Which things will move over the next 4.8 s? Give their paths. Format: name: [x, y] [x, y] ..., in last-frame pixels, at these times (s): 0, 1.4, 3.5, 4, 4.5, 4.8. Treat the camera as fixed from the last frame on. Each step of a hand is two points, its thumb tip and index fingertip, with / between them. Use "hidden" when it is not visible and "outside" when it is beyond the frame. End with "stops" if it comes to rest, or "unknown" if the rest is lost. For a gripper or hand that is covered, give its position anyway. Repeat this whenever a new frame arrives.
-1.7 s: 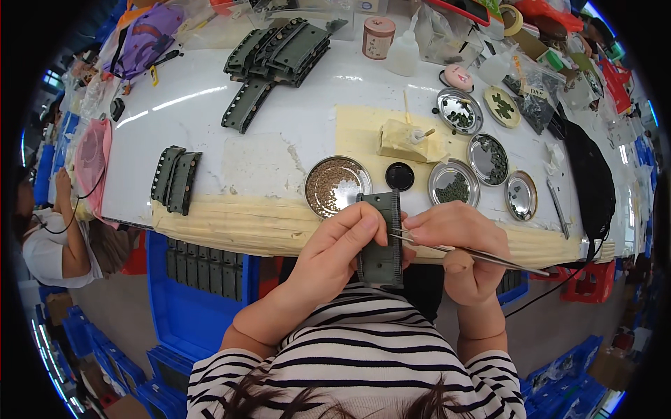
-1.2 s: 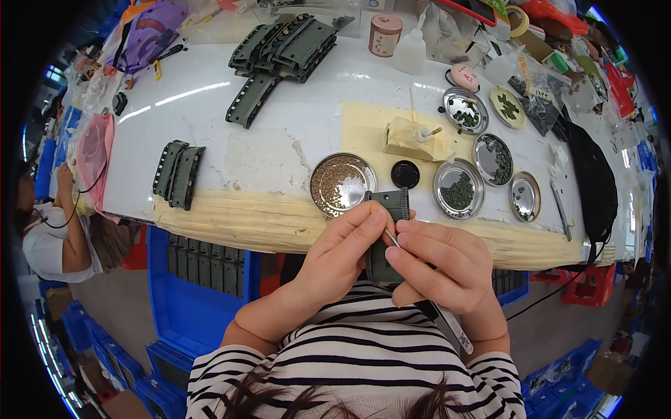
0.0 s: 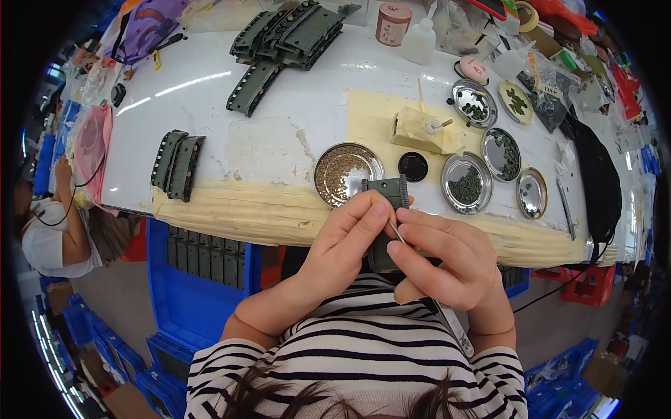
green model tank hull: [385, 224] [327, 212] hidden [342, 208] [340, 209] [345, 214]
metal tweezers: [432, 291] [469, 188] [465, 238] [465, 239] [460, 249] [460, 265]
left hand: [378, 203]/[389, 229] [310, 202]/[322, 164] unknown
right hand: [400, 268]/[403, 248] [438, 172]/[434, 168] [427, 233]/[412, 217] [429, 231]/[414, 218] [424, 238]/[411, 225] [424, 251]/[413, 237]

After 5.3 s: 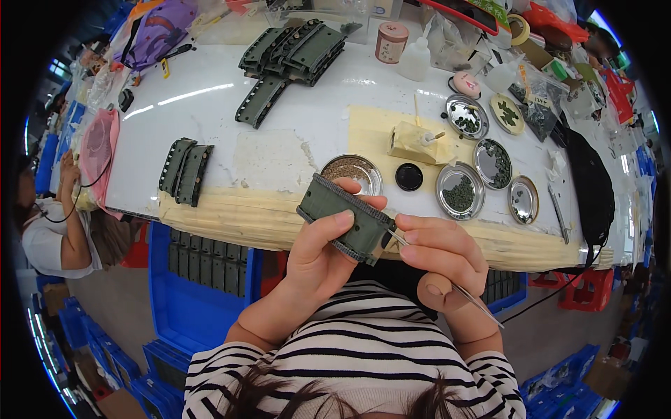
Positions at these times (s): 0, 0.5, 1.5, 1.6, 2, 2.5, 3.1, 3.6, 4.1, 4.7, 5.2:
green model tank hull: [346, 219] [350, 219] [352, 220] [352, 219] [352, 220] [352, 220] [349, 218] [348, 215] [348, 189] [348, 186] [285, 189]
metal tweezers: [447, 278] [450, 277] [447, 276] [446, 274] [444, 277] [444, 275] [440, 278] [448, 266] [451, 286] [443, 291] [422, 201]
left hand: [341, 216]/[351, 182] [342, 219]/[356, 185] [347, 217]/[358, 183] [346, 216]/[356, 183] [346, 218]/[356, 185] [346, 213]/[359, 184] [345, 211]/[358, 181] [340, 205]/[356, 176] [292, 168]/[356, 163] [299, 164]/[361, 168] [291, 189]/[285, 156]
right hand: [409, 272]/[407, 247] [418, 272]/[410, 249] [421, 279]/[412, 245] [423, 276]/[411, 242] [425, 275]/[411, 242] [419, 277]/[411, 246] [410, 282]/[407, 248] [447, 281]/[414, 240] [412, 309]/[413, 255] [387, 302]/[396, 256] [385, 193]/[386, 189]

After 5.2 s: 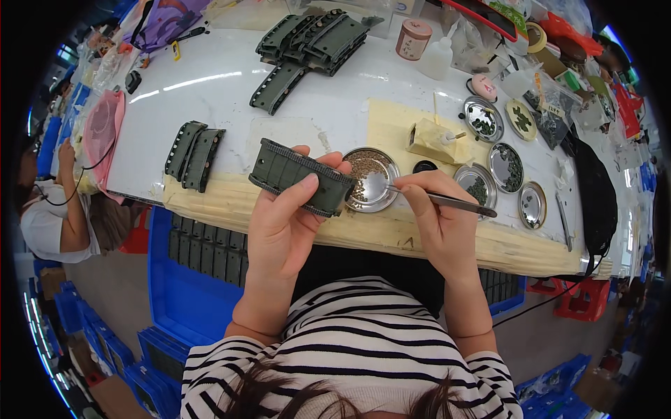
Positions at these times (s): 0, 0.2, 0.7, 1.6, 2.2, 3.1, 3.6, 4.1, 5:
green model tank hull: [302, 178] [305, 176] [306, 177] [381, 205] [388, 213] [387, 212] [366, 194] [350, 202] [351, 191]
metal tweezers: [440, 199] [426, 182] [416, 176] [464, 219] [445, 280] [449, 274] [509, 210] [479, 193] [488, 258]
left hand: [310, 178]/[303, 144] [312, 180]/[305, 144] [310, 180]/[303, 145] [376, 192]/[386, 216] [380, 195]/[391, 226] [384, 205]/[394, 231] [370, 203]/[354, 145] [336, 199]/[342, 156] [333, 181]/[351, 157]
right hand: [405, 189]/[405, 184] [392, 176]/[395, 173] [386, 171]/[390, 168] [418, 217]/[410, 208] [395, 280]/[406, 237] [401, 282]/[405, 238] [495, 188]/[475, 188] [453, 176]/[447, 175] [452, 242]/[440, 228]

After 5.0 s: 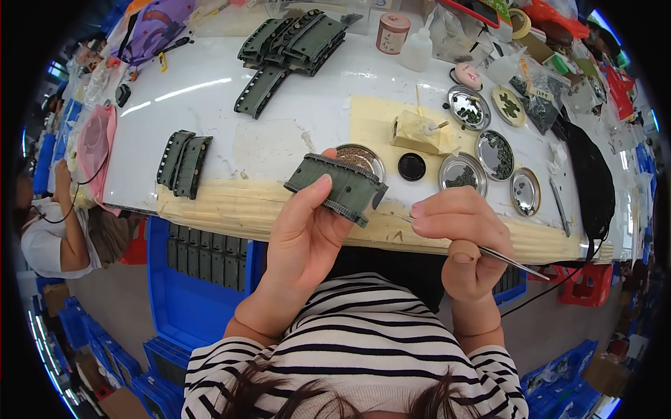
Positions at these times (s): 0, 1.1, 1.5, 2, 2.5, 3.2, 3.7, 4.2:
green model tank hull: [335, 189] [342, 190] [342, 190] [342, 191] [346, 194] [369, 198] [366, 195] [359, 193]
metal tweezers: [477, 247] [453, 245] [451, 244] [449, 241] [439, 279] [434, 311] [443, 294] [440, 290]
right hand: [438, 233]/[424, 220] [409, 239]/[397, 224] [411, 239]/[397, 226] [409, 237]/[398, 226] [390, 280]/[392, 246] [398, 341]/[402, 282] [398, 298]/[411, 258] [395, 304]/[404, 249]

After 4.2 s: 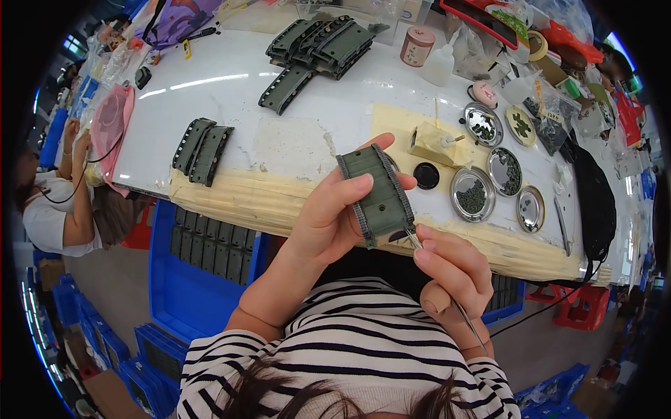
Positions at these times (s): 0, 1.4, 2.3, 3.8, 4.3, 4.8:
green model tank hull: [375, 196] [382, 196] [377, 191] [381, 179] [392, 181] [389, 183]
metal tweezers: [447, 291] [431, 302] [428, 288] [460, 290] [452, 275] [447, 272]
left hand: [361, 176]/[387, 142] [365, 174]/[391, 148] [363, 174]/[377, 134] [330, 145]/[393, 150] [349, 148]/[388, 167] [333, 152]/[383, 161]
right hand: [403, 303]/[416, 250] [388, 314]/[399, 272] [384, 296]/[397, 257] [413, 305]/[433, 250] [407, 258]/[418, 223] [402, 261]/[418, 219]

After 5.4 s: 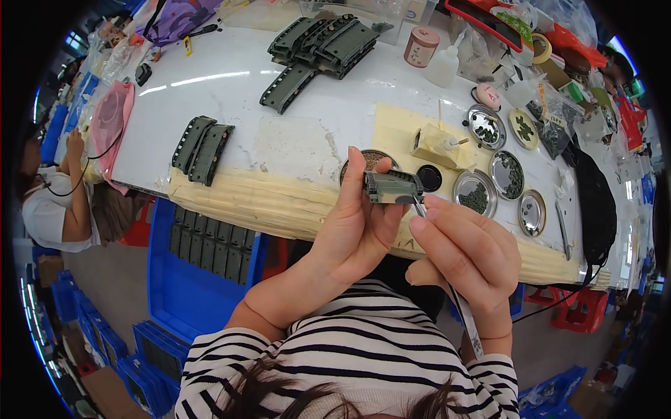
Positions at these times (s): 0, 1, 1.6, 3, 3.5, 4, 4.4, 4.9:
green model tank hull: [393, 188] [424, 288] [408, 247] [396, 227] [391, 224] [389, 223] [396, 225] [403, 233]
metal tweezers: [451, 278] [486, 278] [535, 187] [468, 285] [474, 274] [466, 278] [466, 275] [453, 273]
left hand: [350, 151]/[389, 167] [388, 254]/[424, 233] [411, 261]/[425, 228] [404, 236]/[418, 235] [403, 226]/[413, 229] [403, 225]/[409, 229] [399, 235]/[384, 165] [401, 243]/[391, 173]
right hand: [409, 268]/[428, 224] [435, 308]/[474, 280] [533, 176]/[529, 168] [433, 245]/[432, 228] [422, 239]/[423, 222] [422, 239]/[427, 223] [445, 221]/[454, 205] [433, 239]/[446, 206]

